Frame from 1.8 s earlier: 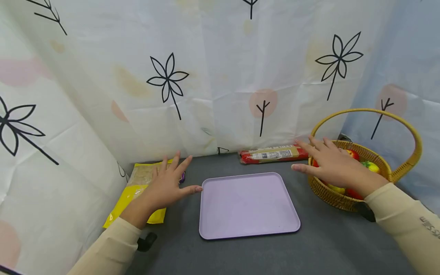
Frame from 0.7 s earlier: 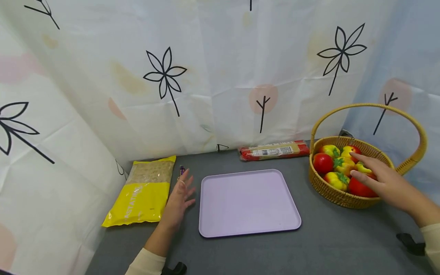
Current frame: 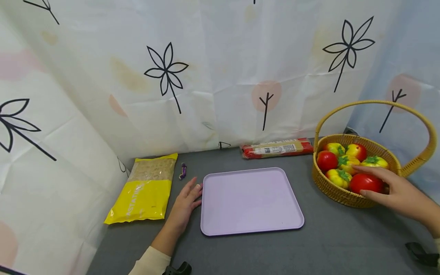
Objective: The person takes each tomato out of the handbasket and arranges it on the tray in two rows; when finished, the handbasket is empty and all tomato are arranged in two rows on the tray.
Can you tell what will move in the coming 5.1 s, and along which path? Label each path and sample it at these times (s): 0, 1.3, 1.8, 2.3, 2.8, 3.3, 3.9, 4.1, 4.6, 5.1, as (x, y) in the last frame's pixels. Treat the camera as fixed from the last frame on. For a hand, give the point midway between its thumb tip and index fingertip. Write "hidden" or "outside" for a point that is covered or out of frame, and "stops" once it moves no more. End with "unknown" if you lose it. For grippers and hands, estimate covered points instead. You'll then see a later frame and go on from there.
red-yellow tomato: (366, 184) (326, 169) (291, 173) (264, 176) (242, 176) (231, 176) (222, 176) (219, 177) (213, 178) (213, 178)
left hand: (197, 183) (200, 193) stops
right hand: (356, 181) (319, 167) (285, 174) (258, 177) (237, 177) (228, 177) (219, 177) (216, 178) (210, 179) (209, 179)

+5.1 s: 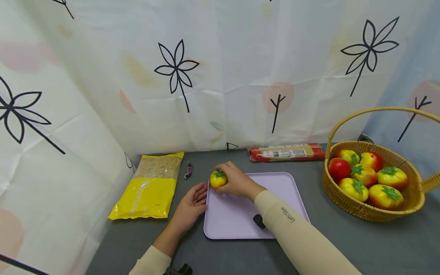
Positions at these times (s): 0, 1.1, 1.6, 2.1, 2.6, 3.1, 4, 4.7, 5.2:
right hand: (214, 181) (225, 171) (246, 169) (274, 168) (308, 157) (334, 151) (361, 159) (346, 176) (344, 183)

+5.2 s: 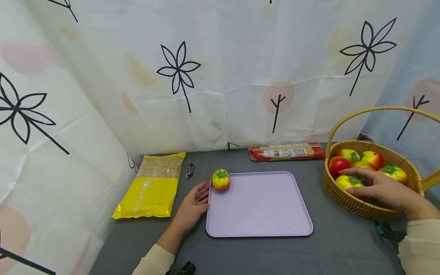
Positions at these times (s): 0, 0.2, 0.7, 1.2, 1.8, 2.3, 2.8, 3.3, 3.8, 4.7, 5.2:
red-yellow tomato: (350, 184) (349, 182) (348, 177) (342, 166) (317, 169) (293, 178) (269, 184) (257, 178) (247, 174) (239, 176) (239, 176)
right hand: (344, 182) (345, 179) (348, 172) (341, 162) (316, 167) (290, 177) (266, 184) (253, 177) (242, 174) (235, 176) (237, 174)

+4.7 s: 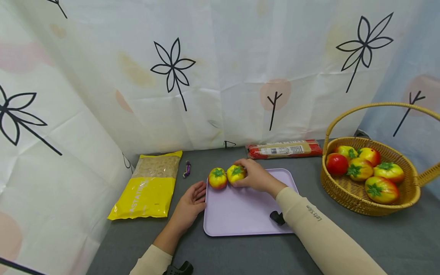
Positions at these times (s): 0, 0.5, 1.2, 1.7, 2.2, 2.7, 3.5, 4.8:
right hand: (232, 175) (234, 173) (248, 169) (272, 163) (305, 149) (330, 141) (354, 142) (333, 159)

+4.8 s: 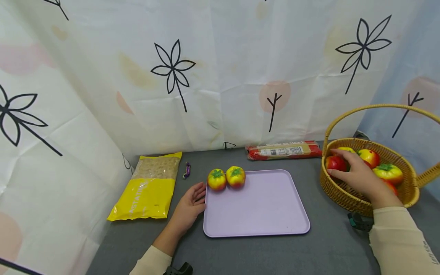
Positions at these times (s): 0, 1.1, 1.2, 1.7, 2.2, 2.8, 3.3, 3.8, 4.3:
red-yellow tomato: (335, 164) (339, 159) (340, 158) (342, 154) (327, 153) (310, 154) (291, 161) (276, 165) (264, 164)
right hand: (332, 160) (335, 156) (336, 155) (336, 150) (324, 145) (308, 150) (288, 159) (272, 165) (260, 165)

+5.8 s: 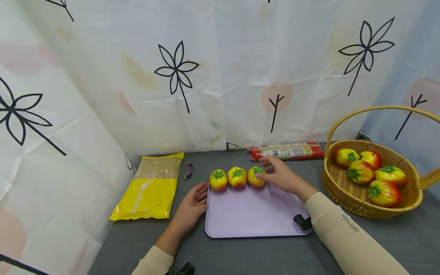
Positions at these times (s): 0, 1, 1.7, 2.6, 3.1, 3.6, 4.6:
red-yellow tomato: (384, 193) (384, 193) (384, 193) (384, 193) (384, 193) (376, 196) (365, 189)
right hand: (257, 168) (292, 157) (338, 150) (379, 150) (373, 167) (363, 186) (362, 185)

